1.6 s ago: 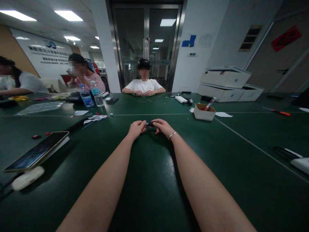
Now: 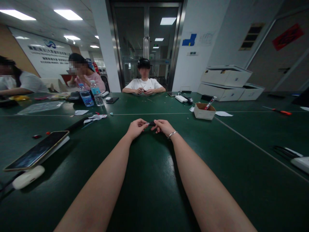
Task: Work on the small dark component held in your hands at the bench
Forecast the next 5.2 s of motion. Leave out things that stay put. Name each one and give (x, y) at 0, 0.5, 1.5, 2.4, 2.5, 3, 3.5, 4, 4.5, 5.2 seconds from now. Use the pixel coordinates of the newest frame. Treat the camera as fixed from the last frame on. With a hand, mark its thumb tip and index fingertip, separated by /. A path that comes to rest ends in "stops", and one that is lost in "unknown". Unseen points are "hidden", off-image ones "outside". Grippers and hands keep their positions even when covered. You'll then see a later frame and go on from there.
right hand: (153, 121)/(153, 125) (151, 122)/(151, 122) (152, 123)/(151, 122) (152, 124)/(151, 122) (152, 124)/(151, 122) (152, 124)/(151, 122) (152, 124)/(151, 122) (152, 121)/(152, 124) (151, 124)/(151, 119) (152, 122)/(152, 118)

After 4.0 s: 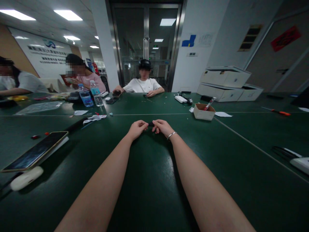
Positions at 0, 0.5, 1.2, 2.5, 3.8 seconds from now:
left hand: (149, 124)/(147, 126) (148, 124)/(147, 125) (148, 124)/(146, 125) (147, 122)/(145, 125) (148, 125)/(147, 119)
right hand: (152, 122)/(152, 124) (151, 124)/(151, 120) (152, 123)/(152, 118) (153, 125)/(153, 118) (153, 122)/(152, 122)

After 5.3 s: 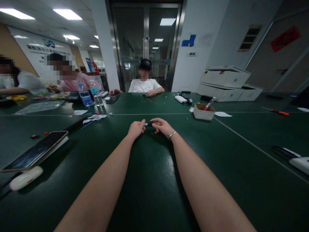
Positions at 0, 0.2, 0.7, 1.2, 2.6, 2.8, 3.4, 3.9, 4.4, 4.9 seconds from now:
left hand: (145, 120)/(144, 130) (145, 120)/(145, 129) (146, 122)/(146, 121) (146, 122)/(147, 122) (146, 122)/(148, 122) (146, 123)/(148, 123) (145, 122)/(148, 122) (146, 123)/(148, 122) (148, 125)/(147, 121) (148, 125)/(146, 124)

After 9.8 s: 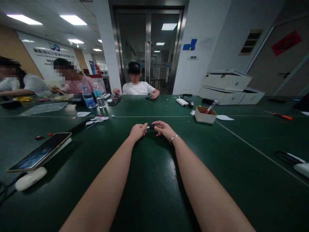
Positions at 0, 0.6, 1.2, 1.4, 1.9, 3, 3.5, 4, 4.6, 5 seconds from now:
left hand: (147, 124)/(146, 132) (148, 123)/(148, 126) (149, 125)/(150, 125) (148, 127)/(150, 125) (148, 127)/(150, 125) (149, 127)/(150, 125) (148, 125)/(150, 126) stops
right hand: (153, 128)/(152, 124) (153, 126)/(153, 124) (153, 127)/(153, 124) (153, 127)/(152, 125) (153, 127)/(152, 124) (153, 128)/(152, 125) (153, 128)/(153, 125) (153, 128)/(154, 119) (154, 128)/(157, 117) (155, 125)/(157, 116)

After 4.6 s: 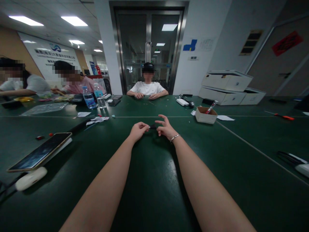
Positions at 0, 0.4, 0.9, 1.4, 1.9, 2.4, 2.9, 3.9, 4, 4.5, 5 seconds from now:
left hand: (150, 127)/(148, 127) (149, 126)/(148, 127) (149, 126)/(148, 126) (148, 125)/(147, 126) (147, 124)/(146, 125) (148, 126)/(147, 127) (149, 126)/(147, 128) (146, 123)/(146, 129) (146, 123)/(146, 129) (146, 123)/(146, 129) (145, 123)/(145, 132)
right hand: (155, 128)/(157, 117) (155, 126)/(157, 116) (155, 123)/(154, 121) (155, 126)/(155, 119) (154, 127)/(153, 125) stops

